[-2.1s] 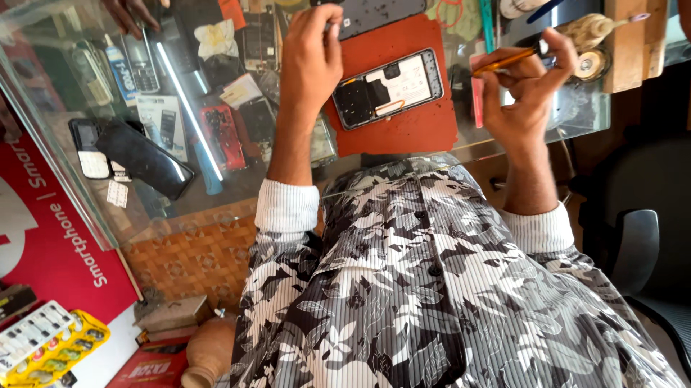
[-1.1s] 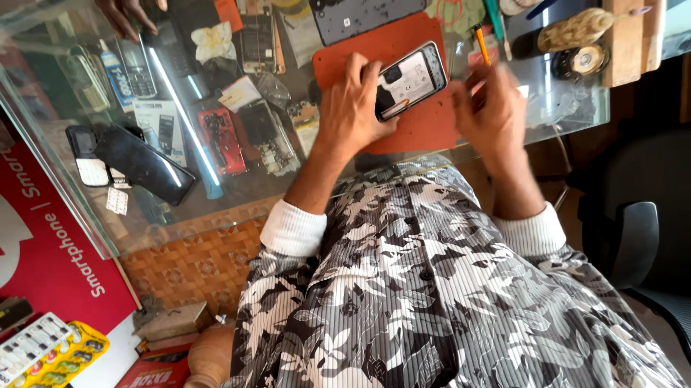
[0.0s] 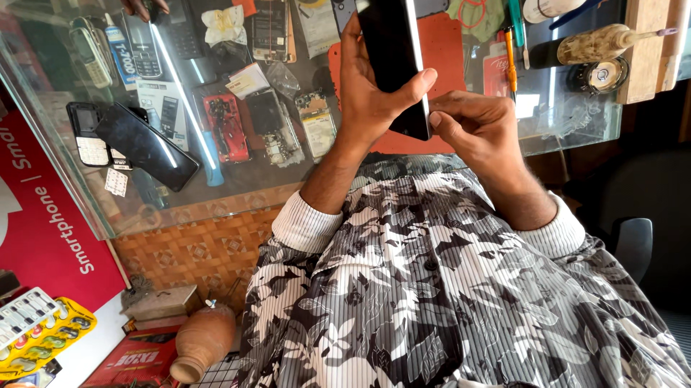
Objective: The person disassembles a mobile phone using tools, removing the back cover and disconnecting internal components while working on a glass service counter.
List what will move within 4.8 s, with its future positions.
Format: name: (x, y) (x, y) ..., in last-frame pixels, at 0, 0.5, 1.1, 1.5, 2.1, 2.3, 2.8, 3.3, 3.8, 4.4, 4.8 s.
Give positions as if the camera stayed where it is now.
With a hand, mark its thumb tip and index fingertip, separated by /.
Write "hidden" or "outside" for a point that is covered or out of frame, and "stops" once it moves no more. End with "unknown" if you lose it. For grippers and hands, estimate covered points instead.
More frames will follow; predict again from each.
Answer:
smartphone body with black screen and exposed battery: (393, 59) (401, 62) (405, 61) (401, 54) (383, 52) (375, 51) (356, 62) (363, 57) (370, 59) (378, 58) (405, 81)
silver phone frame: (397, 59) (405, 62) (407, 61) (402, 54) (383, 52) (375, 51) (357, 62) (367, 56) (372, 59) (380, 57) (405, 81)
small SIM card tray: hidden hidden hidden hidden (423, 107) (434, 100) (426, 60) (415, 3) stops
left hand: (429, 76)/(382, 14) (436, 81)/(382, 4) (444, 80)/(380, 7) (443, 72)/(359, 16) (418, 66)/(346, 17) (408, 66)/(340, 21) (384, 63)/(329, 30) (390, 64)/(344, 19) (404, 69)/(342, 18) (405, 66)/(356, 14) (433, 96)/(376, 29)
right hand: (435, 118)/(427, 116) (433, 125)/(429, 123) (437, 120)/(437, 120) (432, 107)/(444, 112) (432, 105)/(440, 108) (440, 97)/(442, 101) (443, 4)/(448, 14) (408, 102)/(396, 102) (415, 110)/(406, 107) (417, 100)/(412, 93) (444, 51)/(435, 27)

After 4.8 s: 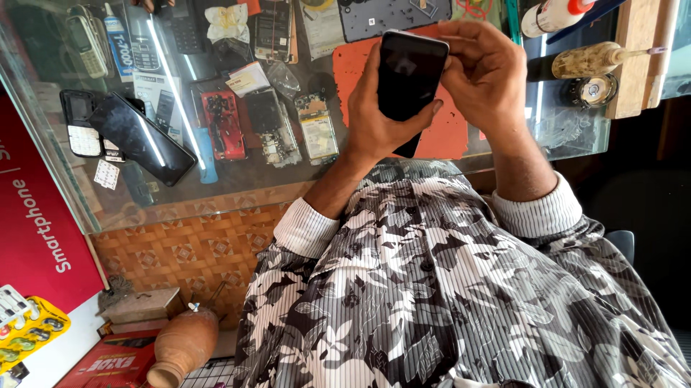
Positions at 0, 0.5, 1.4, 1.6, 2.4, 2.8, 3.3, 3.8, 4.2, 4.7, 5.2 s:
smartphone body with black screen and exposed battery: (410, 88) (413, 97) (425, 112) (434, 127) (425, 49) (395, 52) (417, 77) (428, 88) (425, 98) (428, 101) (445, 134)
silver phone frame: (410, 88) (413, 97) (425, 112) (434, 125) (428, 47) (398, 51) (417, 77) (428, 88) (425, 98) (428, 101) hidden
left hand: (437, 104)/(386, 36) (433, 119)/(387, 50) (439, 139)/(413, 68) (439, 153)/(430, 81) (410, 87)/(367, 27) (422, 55)/(387, 25) (434, 92)/(402, 24) (455, 112)/(414, 38) (448, 123)/(418, 54) (443, 129)/(421, 56) (433, 150)/(443, 97)
right hand: (450, 62)/(442, 37) (461, 75)/(452, 65) (471, 116)/(456, 102) (465, 123)/(453, 94) (493, 89)/(488, 71) (446, 111)/(447, 99) (451, 97)/(450, 95) (458, 86)/(459, 73) (467, 82)/(461, 57) (470, 96)/(459, 72) (471, 120)/(461, 102)

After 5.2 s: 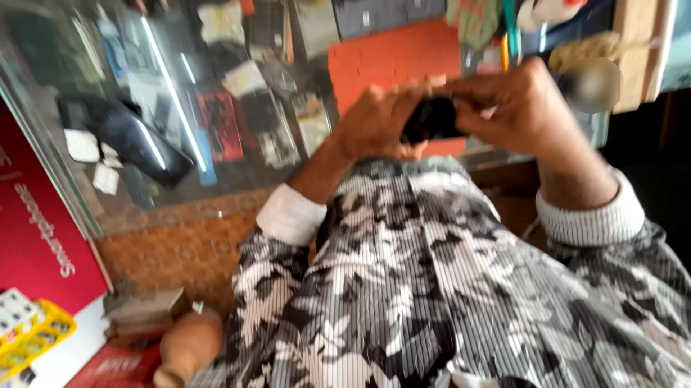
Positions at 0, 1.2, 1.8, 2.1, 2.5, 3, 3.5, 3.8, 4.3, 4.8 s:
smartphone body with black screen and exposed battery: (432, 119) (377, 75) (393, 78) (393, 79) (393, 79) (395, 79) (395, 80) (395, 78) (387, 77) (416, 89)
silver phone frame: hidden (377, 75) (393, 78) (393, 79) (393, 79) (395, 79) (395, 80) (395, 78) (387, 76) (379, 93)
black plastic motherboard cover: hidden (363, 42) (384, 46) (386, 45) (386, 47) (388, 49) (388, 50) (389, 48) (373, 44) (413, 47)
left hand: (422, 135)/(428, 80) (347, 76)/(394, 50) (405, 89)/(406, 62) (405, 88)/(406, 63) (404, 88)/(404, 62) (406, 90)/(407, 64) (407, 90)/(407, 63) (404, 86)/(402, 71) (408, 95)/(362, 26) (388, 104)/(388, 25)
right hand: (457, 103)/(445, 84) (384, 129)/(411, 70) (417, 99)/(428, 91) (416, 98)/(429, 94) (414, 99)/(429, 98) (415, 99)/(427, 83) (414, 99)/(426, 95) (415, 95)/(429, 96) (404, 112)/(421, 83) (419, 97)/(418, 68)

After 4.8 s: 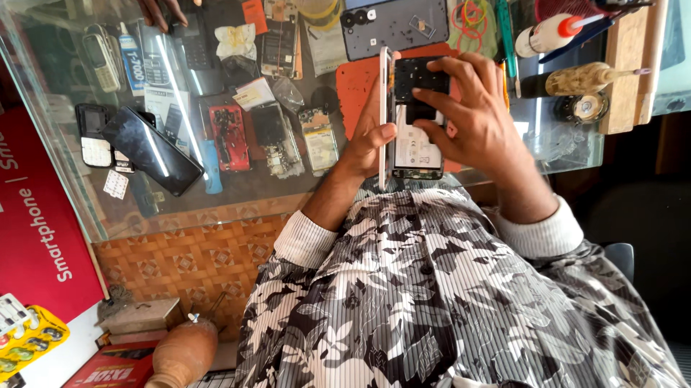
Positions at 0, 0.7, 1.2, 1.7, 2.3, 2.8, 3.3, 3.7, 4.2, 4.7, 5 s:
smartphone body with black screen and exposed battery: (419, 116) (424, 126) (424, 145) (416, 136) (417, 119) (424, 123) (423, 132) (403, 115) (420, 99) (405, 113) (399, 121)
silver phone frame: (384, 119) (395, 129) (370, 139) (363, 136) (390, 136) (395, 139) (399, 142) (350, 121) (287, 119) (282, 94) (282, 94)
black plastic motherboard cover: (420, 80) (451, 60) (459, 75) (467, 90) stops
left hand: (393, 129)/(395, 59) (400, 146)/(400, 69) (356, 163)/(406, 71) (360, 165)/(387, 71) (406, 178)/(378, 75) (409, 174)/(387, 73) (410, 170)/(392, 80) (335, 128)/(369, 70) (281, 110)/(284, 80) (356, 125)/(342, 78) (400, 128)/(400, 105)
right hand: (422, 124)/(422, 98) (479, 46)/(480, 49) (478, 67)/(484, 59) (487, 84)/(491, 80) (438, 113)/(448, 106) (423, 120)/(428, 109) (425, 118)/(433, 104) (416, 125)/(413, 103) (434, 109)/(435, 84) (424, 131)/(424, 99) (422, 124)/(434, 106)

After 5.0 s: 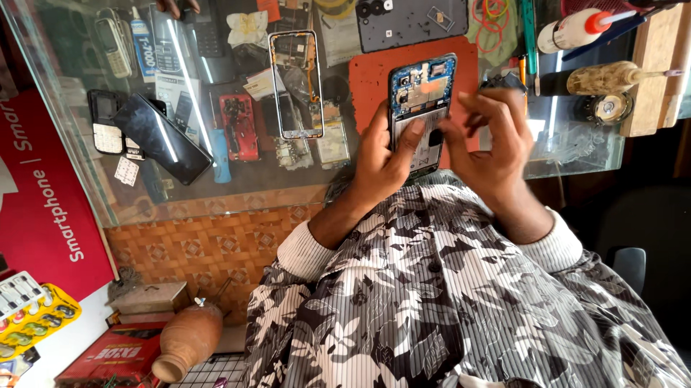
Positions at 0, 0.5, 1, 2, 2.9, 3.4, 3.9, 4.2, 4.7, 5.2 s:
smartphone body with black screen and exposed battery: (419, 116) (432, 120) (434, 138) (444, 149) (467, 144) (442, 148) (443, 143) (430, 127) (415, 153) (414, 146)
left hand: (420, 124)/(421, 99) (426, 141)/(423, 105) (424, 151)/(430, 118) (425, 166)/(431, 128) (446, 175)/(440, 125) (432, 154)/(434, 129) (434, 155)/(432, 124) (386, 122)/(416, 92) (386, 159)/(418, 91) (416, 141)/(406, 116)
right hand: (442, 120)/(457, 102) (438, 129)/(442, 122) (442, 144)/(446, 143) (493, 153)/(511, 108) (460, 155)/(470, 127) (482, 146)/(472, 117) (469, 137)/(473, 126) (462, 136)/(460, 92) (442, 160)/(440, 155) (450, 139)/(448, 136)

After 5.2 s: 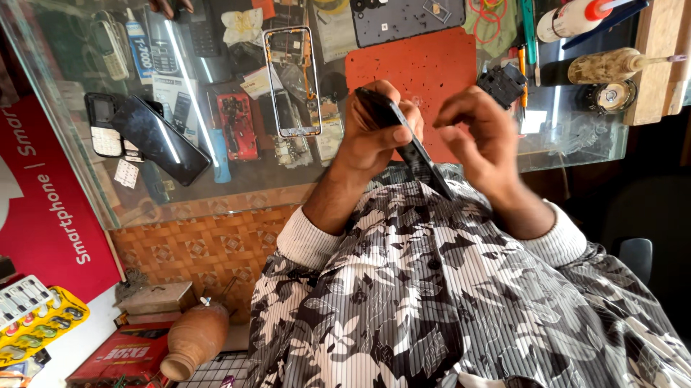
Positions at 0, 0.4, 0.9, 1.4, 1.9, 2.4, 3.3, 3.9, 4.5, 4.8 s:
smartphone body with black screen and exposed battery: (404, 140) (403, 137) (407, 138) (409, 141) (407, 142) (407, 143) (408, 144) (411, 126) (435, 111) (439, 113)
left hand: (405, 135)/(395, 110) (411, 127)/(399, 106) (419, 127)/(406, 107) (420, 130)/(407, 111) (419, 133)/(393, 121) (420, 132)/(389, 122) (418, 127)/(390, 114) (417, 102)/(411, 96) (383, 109)/(396, 132) (384, 106)/(386, 139)
right hand: (442, 132)/(439, 129) (435, 150)/(437, 153) (438, 148)/(444, 153) (439, 152)/(445, 157) (440, 154)/(445, 157) (440, 155)/(447, 159) (439, 152)/(445, 158) (444, 145)/(441, 128) (468, 133)/(467, 118) (467, 136)/(471, 126)

